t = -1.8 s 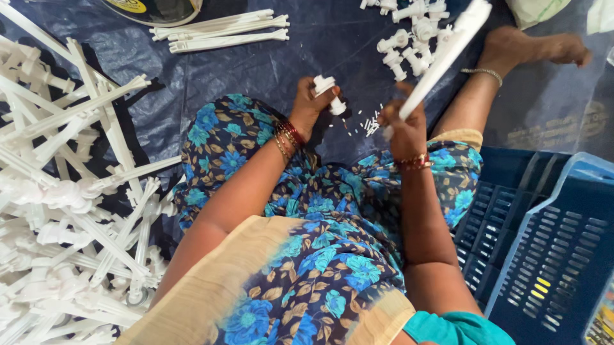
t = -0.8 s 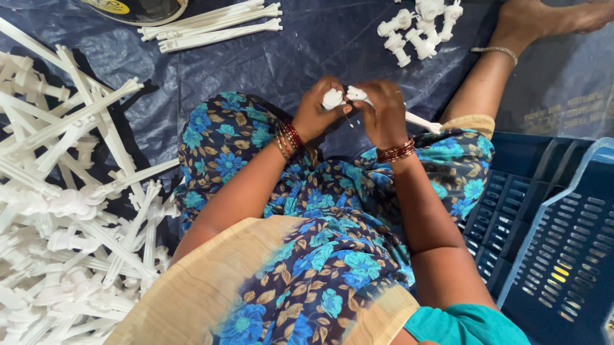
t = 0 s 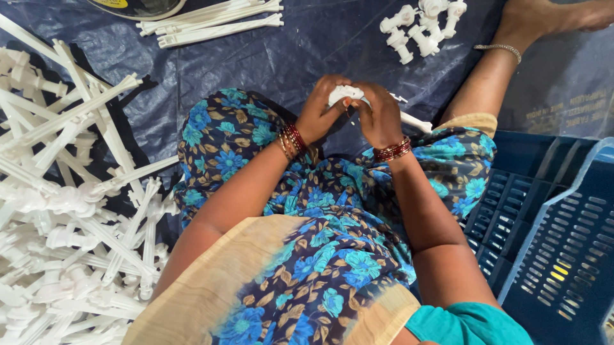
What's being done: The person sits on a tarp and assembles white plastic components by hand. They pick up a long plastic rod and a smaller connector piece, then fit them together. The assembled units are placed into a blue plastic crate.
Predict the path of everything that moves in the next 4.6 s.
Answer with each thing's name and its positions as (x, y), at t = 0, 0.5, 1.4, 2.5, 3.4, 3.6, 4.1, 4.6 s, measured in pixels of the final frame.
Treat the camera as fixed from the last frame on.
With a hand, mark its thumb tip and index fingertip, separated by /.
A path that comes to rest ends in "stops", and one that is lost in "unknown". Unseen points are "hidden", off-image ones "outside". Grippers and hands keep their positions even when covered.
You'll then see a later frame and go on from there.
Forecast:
long white plastic rod: (389, 110) (388, 108) (403, 105) (395, 48) (397, 60) (393, 58) (386, 114) (385, 123)
white plastic connector: (337, 96) (337, 95) (339, 96) (325, 86) (326, 88) (326, 87) (328, 92) (333, 99)
left hand: (348, 99)/(347, 83) (348, 100)/(345, 84) (347, 95)/(346, 85) (318, 76)/(321, 77) (328, 83)/(329, 82) (331, 82)/(330, 83) (334, 92)/(333, 89) (350, 100)/(338, 87)
right hand: (359, 100)/(354, 86) (356, 96)/(353, 85) (355, 98)/(345, 87) (337, 93)/(338, 85) (337, 92)/(338, 95) (339, 88)/(336, 93) (334, 109)/(341, 88) (341, 98)/(346, 92)

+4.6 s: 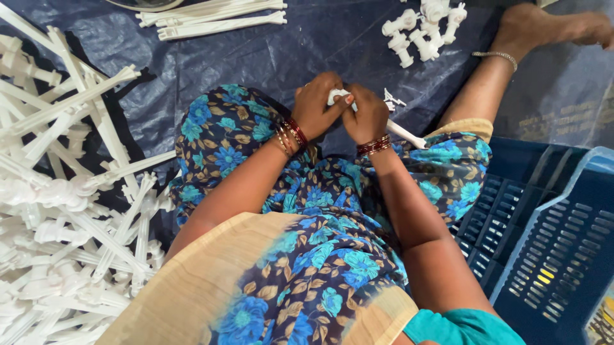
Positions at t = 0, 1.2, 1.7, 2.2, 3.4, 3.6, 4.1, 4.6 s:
long white plastic rod: outside outside outside outside (389, 49) (412, 56) (440, 93) (404, 152)
white plastic connector: hidden hidden hidden hidden (283, 52) (283, 51) (316, 76) (335, 190)
left hand: (351, 98)/(341, 85) (319, 73)/(310, 72) (320, 72)/(311, 70) (289, 75)/(283, 71) (327, 90)/(299, 57) (319, 82)/(298, 51) (326, 92)/(314, 69) (330, 190)/(333, 172)
right hand: (343, 96)/(347, 91) (347, 335)/(325, 314) (385, 292)/(345, 284) (255, 7)/outside (380, 101)/(378, 94) (388, 103)/(389, 93) (389, 137)/(415, 92) (373, 135)/(390, 111)

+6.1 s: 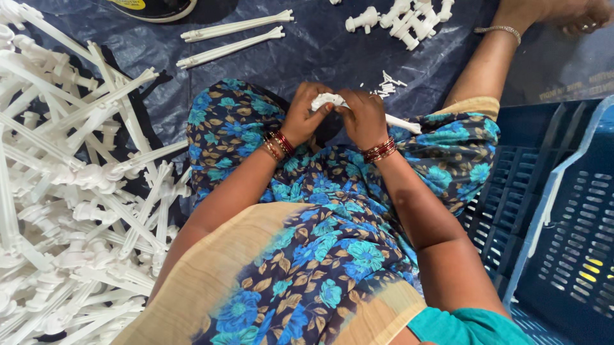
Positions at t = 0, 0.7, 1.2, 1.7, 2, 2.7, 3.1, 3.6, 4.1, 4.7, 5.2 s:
long white plastic rod: (376, 115) (376, 114) (372, 112) (379, 109) (381, 102) (367, 52) (365, 53) (370, 62) (365, 66) (358, 77) (365, 121)
white plastic connector: (320, 102) (320, 103) (320, 102) (321, 104) (322, 105) (306, 98) (305, 99) (310, 94) (307, 95) (308, 96) (307, 104)
left hand: (330, 106)/(328, 92) (330, 105)/(328, 95) (329, 104)/(328, 93) (330, 107)/(326, 97) (331, 107)/(326, 96) (299, 83)/(305, 86) (297, 84)/(302, 84) (304, 92)/(308, 91) (303, 90)/(308, 91) (309, 92)/(311, 89) (316, 98)/(313, 94)
right hand: (339, 108)/(340, 93) (339, 107)/(338, 95) (338, 106)/(337, 92) (338, 107)/(338, 94) (339, 105)/(338, 94) (371, 101)/(375, 98) (366, 88)/(368, 85) (311, 100)/(314, 95) (317, 102)/(318, 106) (312, 103)/(317, 98) (316, 116)/(322, 98)

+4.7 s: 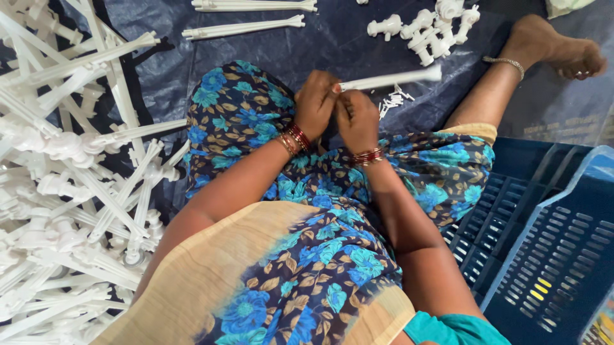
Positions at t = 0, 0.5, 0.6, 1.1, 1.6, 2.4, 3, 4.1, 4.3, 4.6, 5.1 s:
long white plastic rod: (389, 80) (386, 125) (388, 125) (373, 96) hidden hidden hidden hidden hidden hidden hidden
white plastic connector: (335, 89) (333, 98) (334, 98) (317, 83) hidden hidden hidden hidden hidden hidden hidden
long white plastic rod: (254, 5) (254, 5) (254, 5) (254, 5) (252, 4) outside (465, 81) (382, 117) (384, 115) (385, 112) (390, 113)
white plastic connector: hidden hidden hidden outside outside (352, 49) (336, 90) (340, 98) stops
left hand: (337, 85)/(337, 82) (344, 93)/(338, 88) (347, 95)/(340, 91) (330, 74)/(321, 73) (299, 65)/(297, 63) (310, 60)/(308, 60) (344, 95)/(334, 73) (355, 105)/(350, 92) (356, 105)/(352, 89) (354, 105)/(350, 91) (355, 104)/(347, 93)
right hand: (337, 98)/(342, 93) (336, 111)/(346, 94) (340, 112)/(348, 96) (361, 106)/(375, 86) outside (364, 4)/outside (455, 108)/(431, 92) (368, 111)/(370, 96) (367, 110)/(366, 95) stops

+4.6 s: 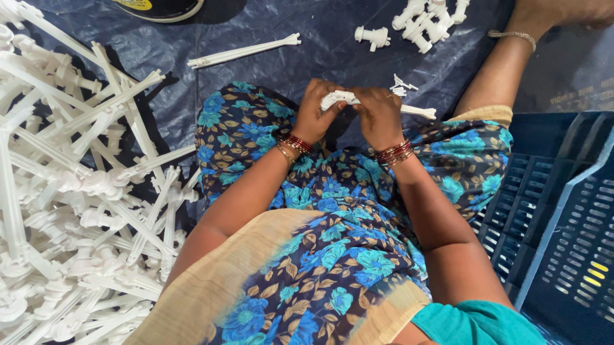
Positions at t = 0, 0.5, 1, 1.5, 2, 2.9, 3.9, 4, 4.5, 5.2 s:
long white plastic rod: (387, 105) (392, 105) (399, 100) (359, 52) (359, 47) (388, 38) (385, 92) (381, 109) (375, 125) (401, 110)
white plastic connector: (329, 101) (331, 101) (333, 101) (317, 92) (318, 96) (323, 97) (325, 98) (324, 102) (325, 105) (339, 109)
left hand: (344, 104)/(338, 91) (345, 103)/(336, 93) (346, 103)/(338, 93) (310, 77)/(314, 83) (310, 78)/(316, 80) (320, 82)/(325, 83) (329, 91)/(329, 90) (332, 95)/(332, 94) (338, 98)/(332, 96) (342, 118)/(341, 100)
right hand: (356, 104)/(351, 91) (360, 106)/(351, 93) (363, 104)/(350, 90) (410, 84)/(408, 84) (390, 96)/(393, 96) (326, 96)/(329, 94) (328, 110)/(341, 87) (328, 116)/(335, 93) (339, 110)/(341, 99) (350, 117)/(351, 100)

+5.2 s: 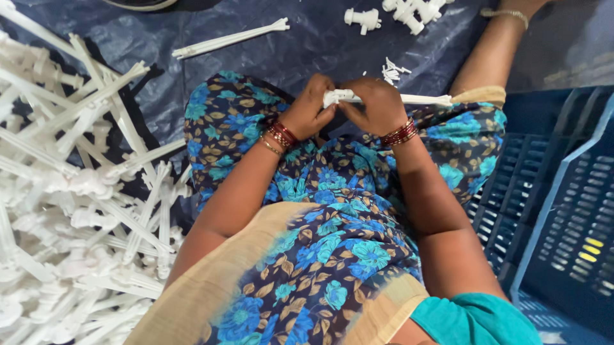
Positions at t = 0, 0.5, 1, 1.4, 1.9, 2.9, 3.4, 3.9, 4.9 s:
long white plastic rod: (393, 98) (399, 104) (401, 108) (389, 96) (183, 84) hidden hidden hidden hidden
white plastic connector: (330, 99) (333, 105) (334, 108) (326, 93) (82, 112) hidden hidden hidden hidden
long white plastic rod: (230, 39) (230, 39) (230, 39) (230, 39) (230, 39) (313, 30) (298, 12) (425, 33) (382, 97)
white plastic connector: (363, 19) (363, 19) (363, 19) (363, 19) (363, 19) (333, 52) (321, 64) (321, 77) (319, 84)
left hand: (333, 108)/(332, 89) (337, 112)/(336, 93) (340, 114)/(340, 93) (330, 95)/(327, 78) (305, 71)/(292, 61) (303, 60)/(299, 60) (318, 80)/(307, 50) (335, 87)/(324, 68) (334, 88)/(330, 74)
right hand: (342, 106)/(342, 90) (345, 113)/(348, 96) (345, 114)/(352, 99) (353, 99)/(359, 87) (328, 41)/(323, 29) (357, 44)/(357, 41) (323, 66)/(321, 64) (391, 86)/(392, 71) (353, 95)/(350, 76)

